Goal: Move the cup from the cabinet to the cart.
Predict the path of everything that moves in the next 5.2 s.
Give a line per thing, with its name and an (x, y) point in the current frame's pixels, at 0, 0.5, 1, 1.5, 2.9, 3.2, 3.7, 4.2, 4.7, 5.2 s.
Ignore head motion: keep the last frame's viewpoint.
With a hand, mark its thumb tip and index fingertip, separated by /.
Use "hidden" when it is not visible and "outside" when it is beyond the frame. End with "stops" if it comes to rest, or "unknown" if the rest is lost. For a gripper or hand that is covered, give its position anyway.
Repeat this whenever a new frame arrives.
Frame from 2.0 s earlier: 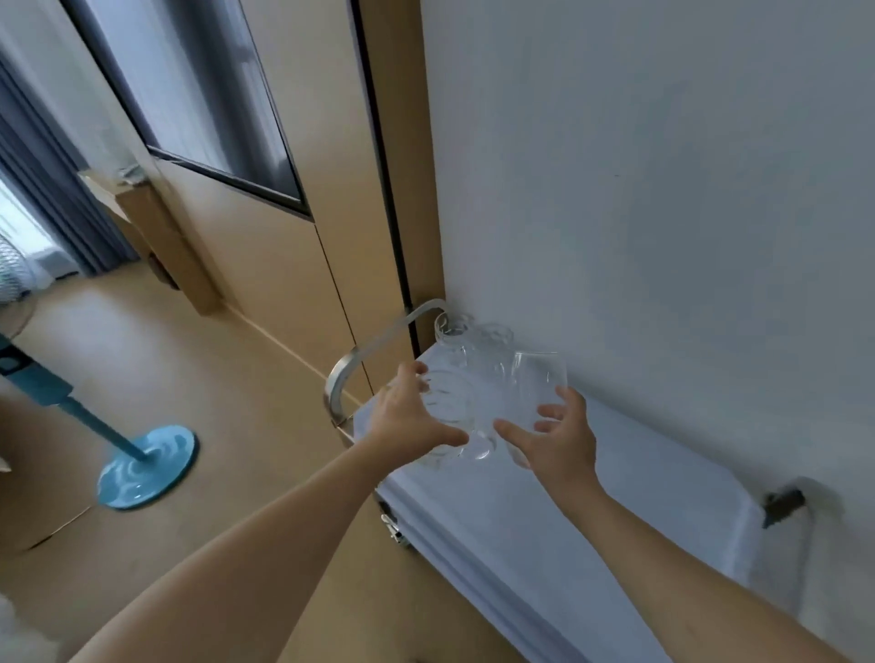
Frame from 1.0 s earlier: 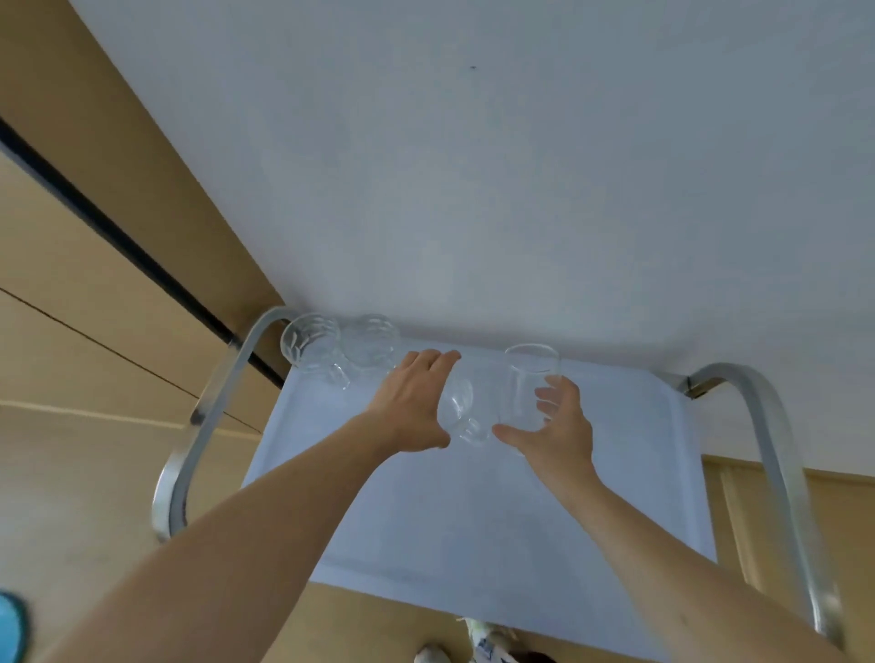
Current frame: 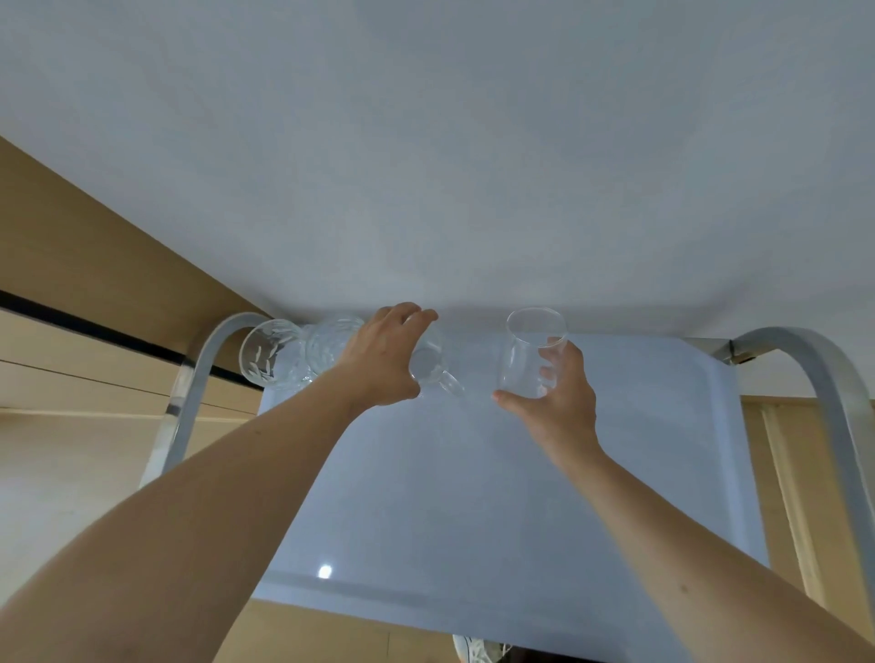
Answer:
tall clear glass tumbler: (530, 355) (511, 374) (377, 535) outside outside outside (409, 645) (399, 585) (398, 497) (401, 456)
left hand: (412, 386)/(430, 311) (418, 391)/(405, 303) (331, 460)/(305, 377) (286, 577)/(269, 499) (433, 552)/(423, 517) (439, 535)/(430, 504) (405, 511)/(398, 486) (401, 505)/(394, 477) stops
right hand: (494, 393)/(543, 343) (475, 404)/(531, 351) (398, 503)/(466, 443) (309, 642)/(383, 572) (431, 582)/(466, 549) (441, 563)/(480, 529) (421, 546)/(457, 511) (412, 503)/(441, 467) (406, 427)/(433, 403) (404, 395)/(435, 365)

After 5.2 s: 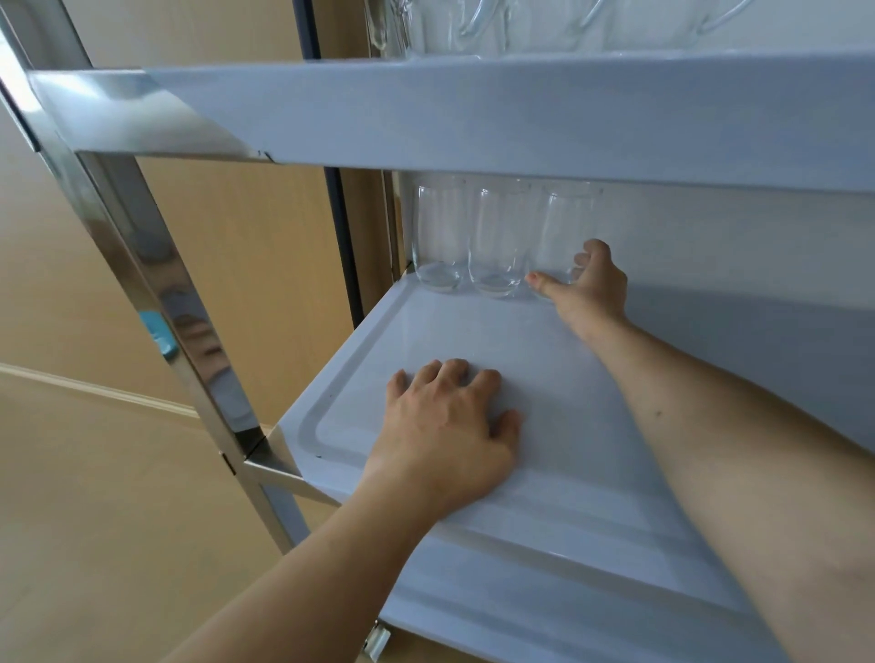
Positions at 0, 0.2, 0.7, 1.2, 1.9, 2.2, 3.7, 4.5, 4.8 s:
left hand: (512, 407)/(493, 388) (512, 407)/(493, 388) (512, 405)/(493, 386) (507, 405)/(489, 383) (508, 409)/(487, 394) (525, 456)/(521, 418) unknown
right hand: (526, 272)/(583, 244) (529, 272)/(584, 244) (533, 268)/(595, 246) (526, 287)/(596, 266) (577, 428)/(607, 391) (625, 530)/(649, 460) unknown

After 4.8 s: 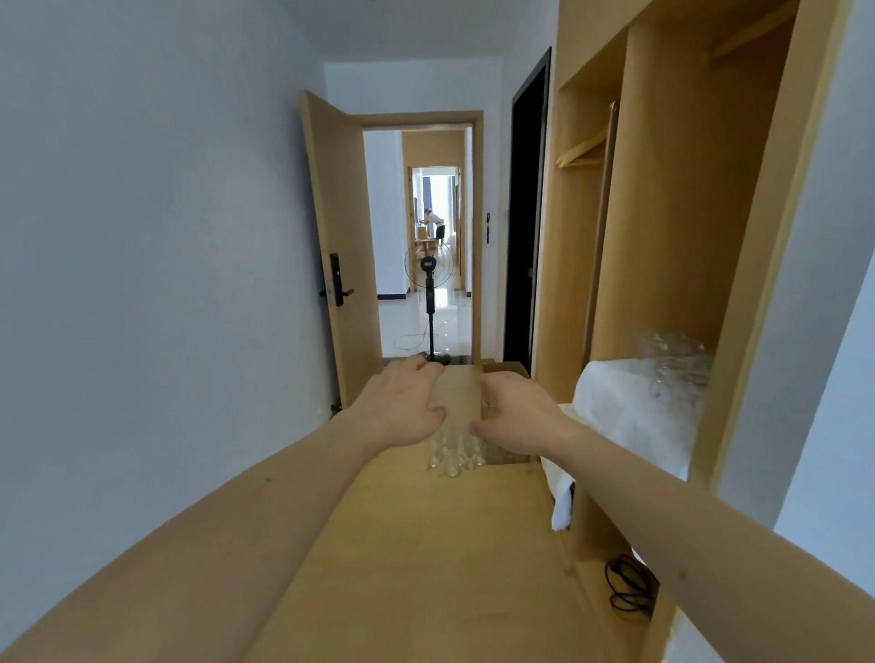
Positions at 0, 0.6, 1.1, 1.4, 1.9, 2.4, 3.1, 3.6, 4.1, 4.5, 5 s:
dimpled glass mug with red sticker: hidden hidden hidden hidden hidden hidden hidden (710, 342) (721, 365) (719, 356) (728, 293)
tall clear glass tumbler: hidden hidden hidden hidden hidden hidden (748, 360) (748, 360) (752, 365) (753, 362) (786, 313)
left hand: (443, 408)/(439, 367) (472, 354)/(476, 331) (507, 346)/(518, 322) (534, 331)/(543, 310) (581, 336)/(592, 322) (628, 321)/(645, 308) (668, 321)/(670, 321) (714, 337)/(724, 336) (735, 363)/(738, 361) (728, 361)/(731, 354) (743, 281)/(733, 283)
right hand: (463, 425)/(475, 379) (481, 368)/(504, 338) (521, 365)/(548, 341) (544, 343)/(568, 326) (590, 351)/(616, 338) (632, 333)/(650, 328) (674, 337)/(701, 335) (719, 350)/(747, 347) (728, 368)/(758, 359) (726, 364)/(759, 355) (759, 307)/(811, 307)

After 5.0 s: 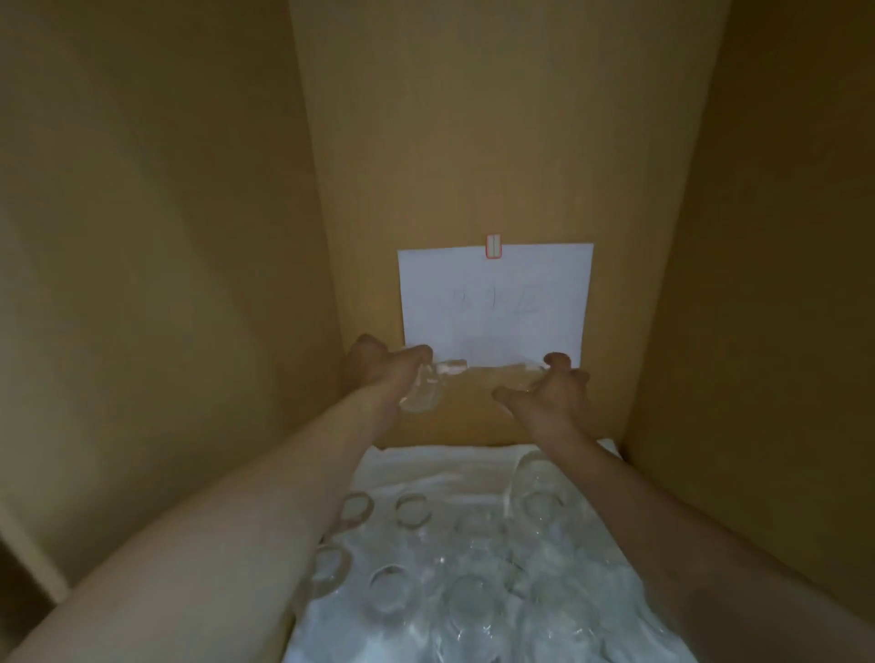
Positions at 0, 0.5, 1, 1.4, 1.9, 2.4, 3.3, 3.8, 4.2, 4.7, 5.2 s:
dimpled glass mug with red sticker: (421, 384) (432, 362) (482, 479) outside hidden hidden hidden hidden hidden hidden hidden
tall clear glass tumbler: (526, 380) (589, 354) (774, 523) outside hidden hidden hidden hidden hidden hidden hidden
left hand: (435, 352)/(399, 357) (440, 362)/(441, 343) (510, 518)/(502, 459) unknown
right hand: (490, 389)/(542, 357) (545, 400)/(646, 366) (646, 604)/outside unknown

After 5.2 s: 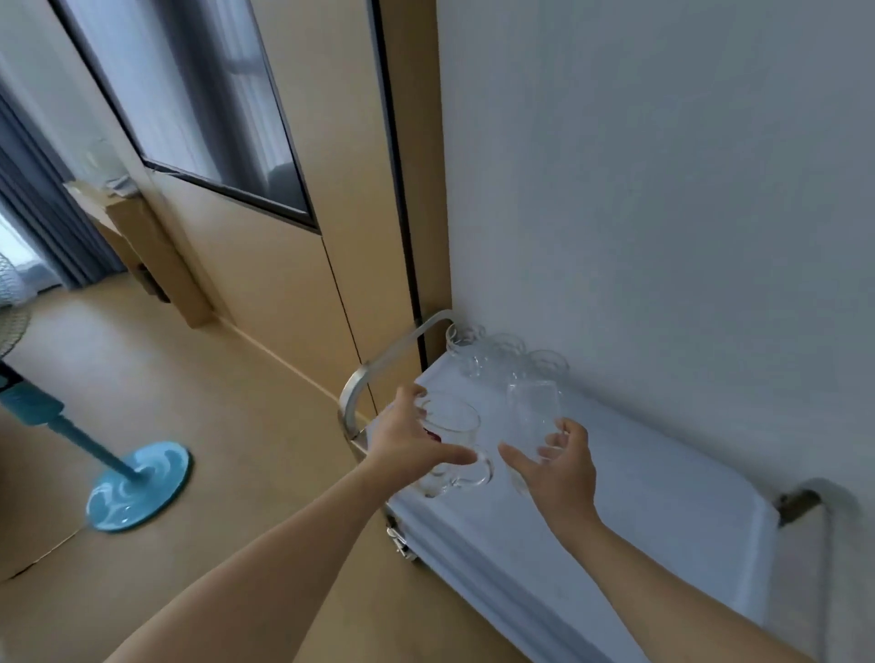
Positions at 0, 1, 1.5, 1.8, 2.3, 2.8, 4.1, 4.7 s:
dimpled glass mug with red sticker: (446, 446) (582, 437) (605, 421) (592, 412) (585, 406) (592, 404) stops
tall clear glass tumbler: (536, 429) (667, 449) (692, 439) (683, 430) (669, 421) (670, 420) (515, 487) outside
left hand: (480, 455)/(428, 388) (582, 456)/(598, 396) (609, 437)/(621, 385) (602, 424)/(609, 376) (591, 416)/(602, 368) (596, 410)/(599, 356) (462, 453)/(471, 405) (390, 609)/(414, 544)
right hand: (500, 444)/(549, 419) (621, 448)/(680, 453) (651, 439)/(706, 446) (645, 432)/(698, 436) (633, 427)/(683, 429) (632, 426)/(685, 427) (473, 499)/(545, 492) (407, 654)/outside

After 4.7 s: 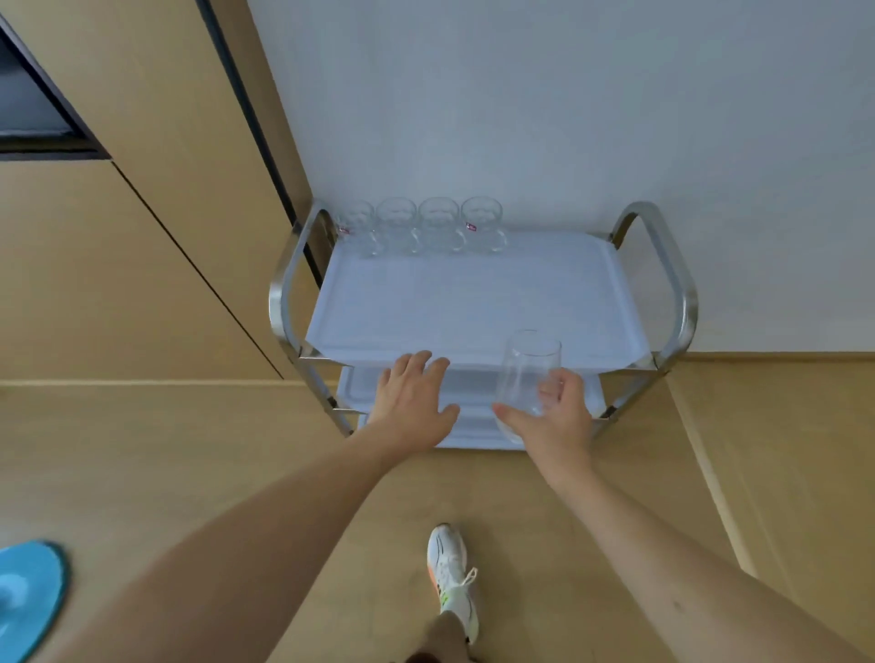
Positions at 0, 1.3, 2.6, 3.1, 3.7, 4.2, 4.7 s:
tall clear glass tumbler: (528, 383) (496, 382) (459, 301) (456, 290) (455, 294) hidden hidden
left hand: (457, 399)/(442, 354) (462, 389)/(457, 369) (450, 365)/(444, 359) (451, 365)/(445, 361) (451, 363)/(447, 357) (447, 368)/(441, 358) (457, 393)/(452, 377)
right hand: (493, 405)/(542, 375) (475, 391)/(505, 374) (443, 309)/(470, 293) (442, 298)/(475, 280) (453, 315)/(473, 303) (464, 376)/(474, 362) (482, 409)/(496, 388)

